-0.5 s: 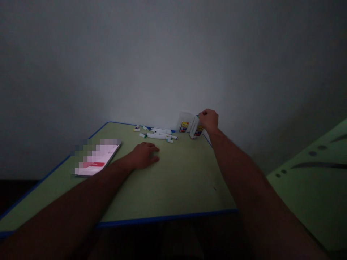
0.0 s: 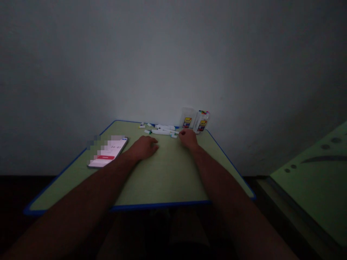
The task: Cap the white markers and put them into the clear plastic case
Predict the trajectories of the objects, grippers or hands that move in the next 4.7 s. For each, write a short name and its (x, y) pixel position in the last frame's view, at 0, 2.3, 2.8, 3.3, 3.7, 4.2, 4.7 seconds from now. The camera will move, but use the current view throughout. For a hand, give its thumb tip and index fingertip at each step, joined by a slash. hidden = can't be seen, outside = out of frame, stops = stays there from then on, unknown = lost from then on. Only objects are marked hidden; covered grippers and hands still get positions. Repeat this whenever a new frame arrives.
white marker with green end: (170, 131) (172, 138) (177, 137) (177, 138) (177, 138) (177, 138) (175, 140)
white and green marker cap: (148, 132) (148, 132) (148, 132) (148, 132) (149, 132) (149, 139) (155, 141)
right hand: (181, 134)/(179, 134) (174, 141)/(172, 138) (176, 141)/(175, 140) (176, 142)/(177, 142) (177, 142)/(177, 142) (177, 142)/(176, 142) (174, 144)/(174, 143)

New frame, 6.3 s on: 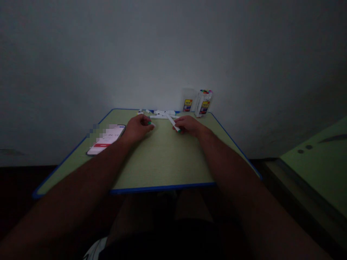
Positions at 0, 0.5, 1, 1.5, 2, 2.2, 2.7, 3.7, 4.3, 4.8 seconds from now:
white marker with green end: (173, 123) (173, 123) (171, 123) (169, 124) (169, 125) (169, 125) (168, 126) (166, 126) stops

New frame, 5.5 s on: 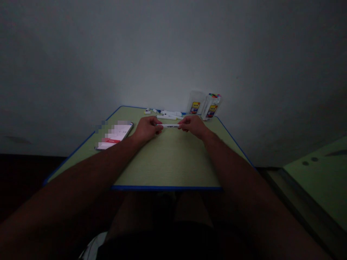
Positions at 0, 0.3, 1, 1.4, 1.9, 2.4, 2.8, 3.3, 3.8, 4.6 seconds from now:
white marker with green end: (170, 126) (170, 126) (173, 122) (172, 122) (174, 119) (186, 115) (208, 103) (233, 84) (229, 86) (218, 97)
white and green marker cap: (160, 125) (160, 126) (160, 125) (160, 125) (163, 124) (176, 120) (198, 110) (221, 94) (220, 96) hidden
left hand: (163, 127)/(160, 126) (163, 128)/(161, 127) (160, 127)/(160, 125) (159, 127)/(160, 125) (160, 127)/(162, 122) (168, 137)/(167, 127) stops
right hand: (178, 127)/(178, 126) (178, 127)/(178, 127) (179, 127)/(178, 120) (179, 123)/(179, 118) (185, 113)/(184, 112) (198, 106)/(198, 108) (220, 87)/(221, 91) (249, 67)/(252, 64) (240, 72)/(242, 68) (220, 94)/(221, 94)

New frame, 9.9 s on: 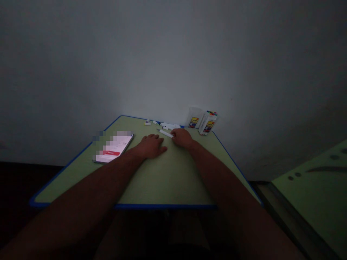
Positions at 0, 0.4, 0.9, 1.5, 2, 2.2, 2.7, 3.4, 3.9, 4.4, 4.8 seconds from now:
white marker with yellow end: (168, 134) (179, 134) (183, 137) (187, 137) (187, 137) (187, 137) (185, 139) (181, 141) stops
white and yellow marker cap: (147, 123) (147, 123) (147, 123) hidden hidden hidden (164, 142) stops
left hand: (167, 148)/(163, 143) (166, 148)/(163, 142) (164, 147)/(161, 139) (154, 134)/(152, 127) (148, 131)/(148, 130) (151, 131)/(152, 130) (162, 146)/(165, 143) (165, 142)/(166, 138) stops
right hand: (174, 137)/(171, 135) (181, 137)/(179, 135) (182, 140)/(181, 136) (183, 141)/(184, 139) (183, 141)/(184, 139) (183, 141)/(184, 140) (181, 143)/(184, 141) (179, 145)/(180, 143) (179, 145)/(180, 143) (179, 145)/(181, 144) (181, 143)/(180, 140)

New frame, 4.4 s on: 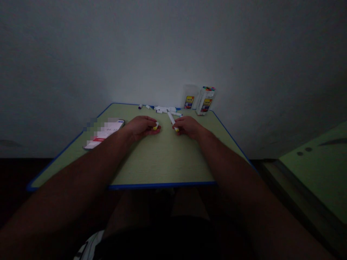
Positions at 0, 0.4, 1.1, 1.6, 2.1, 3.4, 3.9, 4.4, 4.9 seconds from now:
white and yellow marker cap: (156, 126) (155, 125) (152, 122) (152, 122) (156, 123) (153, 121) (156, 120) stops
left hand: (158, 125)/(157, 121) (158, 125)/(156, 121) (151, 122)/(153, 119) (152, 121)/(153, 119) (155, 122)/(157, 120) (153, 119)/(152, 119) (152, 110)/(157, 115) (159, 120)/(157, 117) (154, 119)/(154, 116)
right hand: (173, 127)/(175, 125) (176, 125)/(175, 121) (182, 118)/(183, 117) (181, 118)/(181, 117) (179, 119)/(179, 119) (174, 121)/(174, 116) (178, 122)/(177, 118) (178, 121)/(178, 117) (182, 116)/(182, 113)

